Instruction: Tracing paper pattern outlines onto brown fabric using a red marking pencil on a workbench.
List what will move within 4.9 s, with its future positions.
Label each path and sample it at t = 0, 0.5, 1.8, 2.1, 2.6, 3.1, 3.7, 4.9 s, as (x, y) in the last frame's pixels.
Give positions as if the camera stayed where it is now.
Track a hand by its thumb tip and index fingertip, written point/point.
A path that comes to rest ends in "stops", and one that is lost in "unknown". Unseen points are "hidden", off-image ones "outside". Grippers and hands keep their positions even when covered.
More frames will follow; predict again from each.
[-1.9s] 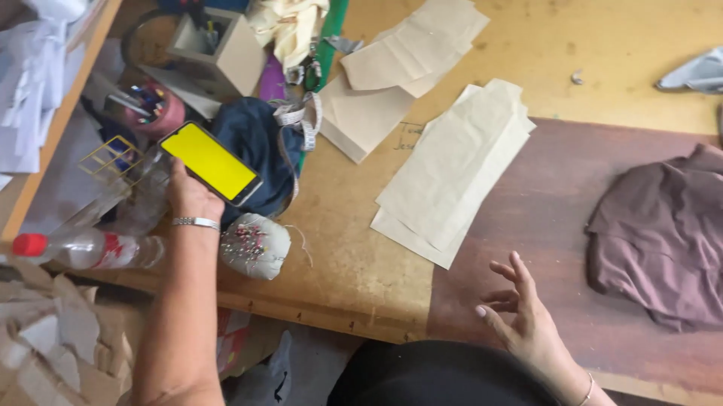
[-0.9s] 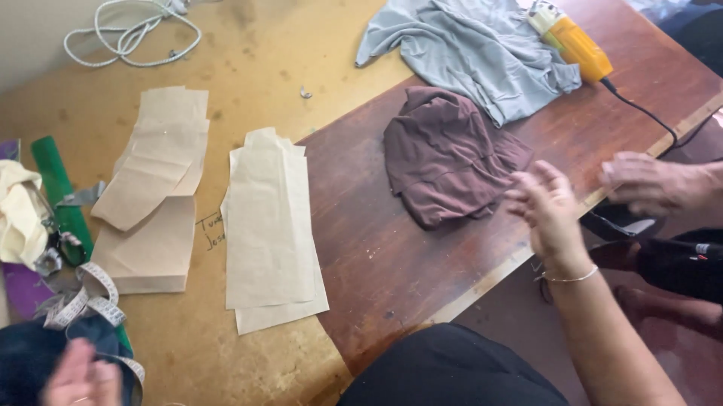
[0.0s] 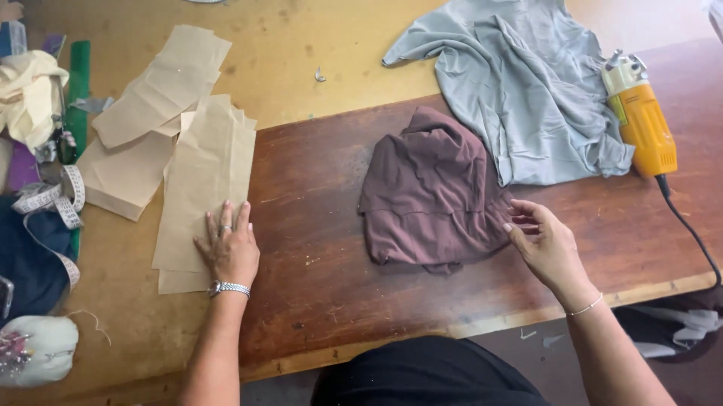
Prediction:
stack of long cream paper patterns: (207, 192) (167, 219) (180, 221) (192, 214) (192, 153) (120, 107) stops
brown fabric: (435, 192) (435, 192) (427, 226) (426, 226) (419, 226) (419, 224) (358, 220) (380, 186)
light grey fabric: (525, 90) (523, 80) (514, 59) stops
left hand: (249, 226)/(248, 205) (204, 260)/(203, 235) (223, 173)/(182, 161) (196, 185)/(151, 177) (156, 138)/(139, 141) (179, 164)/(165, 157) (330, 213)/(332, 201) (123, 220)/(125, 230)
right hand: (506, 228)/(512, 200) (504, 177)/(507, 147) (449, 212)/(474, 180) (449, 213)/(473, 182) (444, 213)/(466, 182) (468, 228)/(483, 209) (388, 266)/(387, 241) unknown

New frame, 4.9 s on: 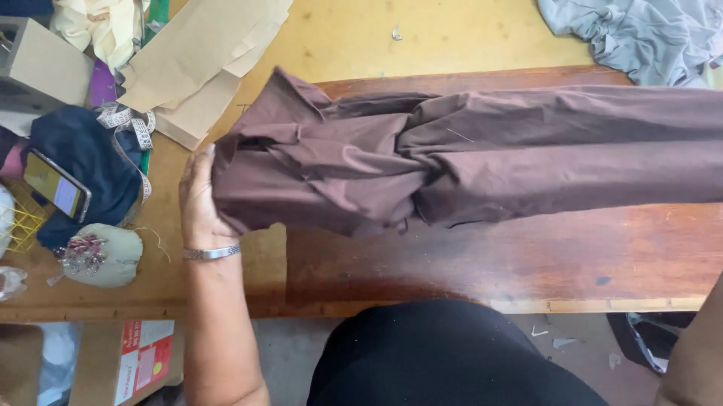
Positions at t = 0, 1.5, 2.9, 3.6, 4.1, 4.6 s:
brown fabric: (452, 156) (424, 186) (418, 178) (421, 177) (422, 171) (434, 171)
left hand: (211, 147)/(212, 158) (298, 169)/(285, 157) (437, 225)/(438, 224) (399, 188)/(400, 206) (422, 238)/(419, 208) (392, 190)/(383, 217)

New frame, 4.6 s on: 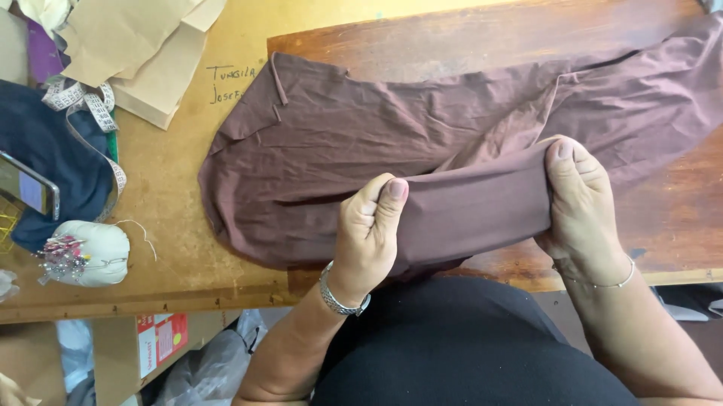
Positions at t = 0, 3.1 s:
brown fabric: (452, 152) (470, 137)
left hand: (400, 184)/(389, 216) (213, 83)/(189, 51)

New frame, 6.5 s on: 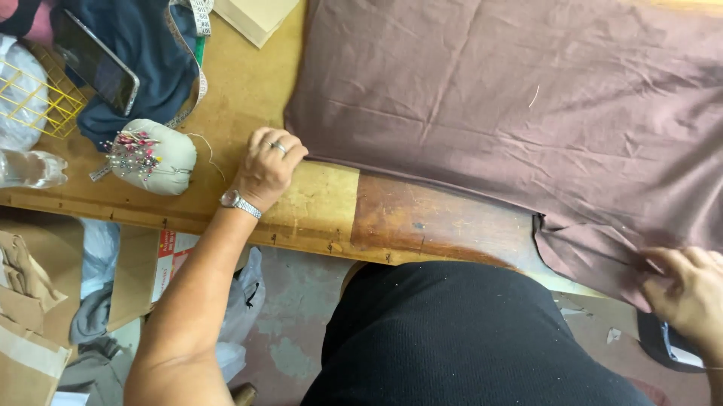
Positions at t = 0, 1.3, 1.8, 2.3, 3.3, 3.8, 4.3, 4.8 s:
brown fabric: (514, 113) (687, 179) outside (581, 136) (494, 139) (455, 143) (519, 153) (557, 165)
left hand: (297, 144)/(302, 151) outside outside (344, 182)/(359, 174) (544, 142)/(552, 78) (525, 123)/(555, 81) (549, 149)/(551, 78) (555, 149)/(559, 77)

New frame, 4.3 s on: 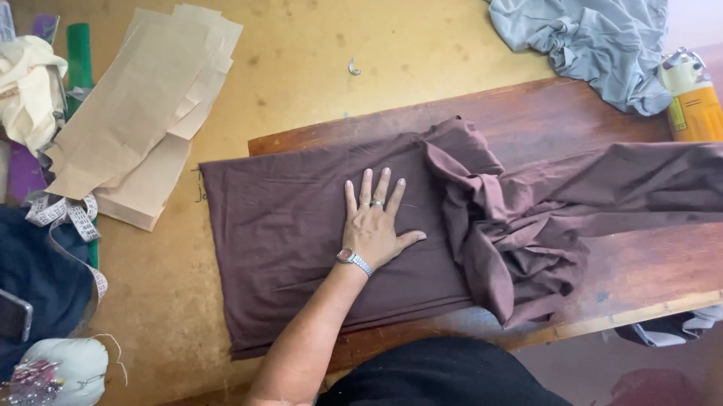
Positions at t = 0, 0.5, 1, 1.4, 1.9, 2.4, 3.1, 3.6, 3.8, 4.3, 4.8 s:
brown fabric: (418, 231) (456, 228) (446, 228) (430, 219) (424, 202) (436, 205) (429, 215) (430, 212) (426, 208) stops
left hand: (424, 238)/(402, 182) (428, 237)/(405, 182) (270, 167)/(267, 152) (226, 152)/(234, 154) (238, 160)/(224, 145) (281, 153)/(272, 138) (432, 207)/(420, 158) (411, 192)/(399, 148) (380, 167)/(355, 127) (345, 166)/(325, 131) (290, 163)/(269, 131)
right hand: (621, 181)/(641, 131) (625, 166)/(612, 131) (544, 130)/(540, 111) (544, 103)/(534, 98) (458, 226)/(468, 190) (492, 195)/(486, 164) (418, 120)/(415, 114) (415, 134)/(417, 124) (454, 151)/(468, 119) (489, 128)/(508, 95) unknown

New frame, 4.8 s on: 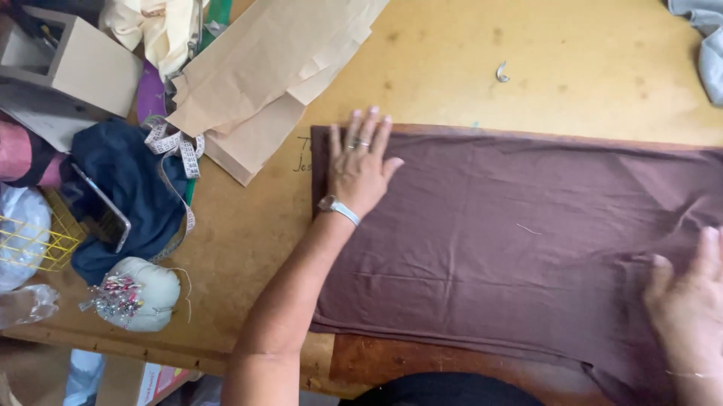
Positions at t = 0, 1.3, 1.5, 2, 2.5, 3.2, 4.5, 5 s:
brown fabric: (520, 248) (518, 249) (523, 251) (523, 251) (523, 251) (541, 239) (540, 247) (540, 247)
left hand: (402, 161)/(392, 121) (418, 151)/(413, 151) (457, 182)/(448, 156) (441, 182)/(421, 131) (400, 248)/(374, 199) (516, 315)/(530, 271) (411, 269)/(379, 230) (416, 210)/(391, 171)

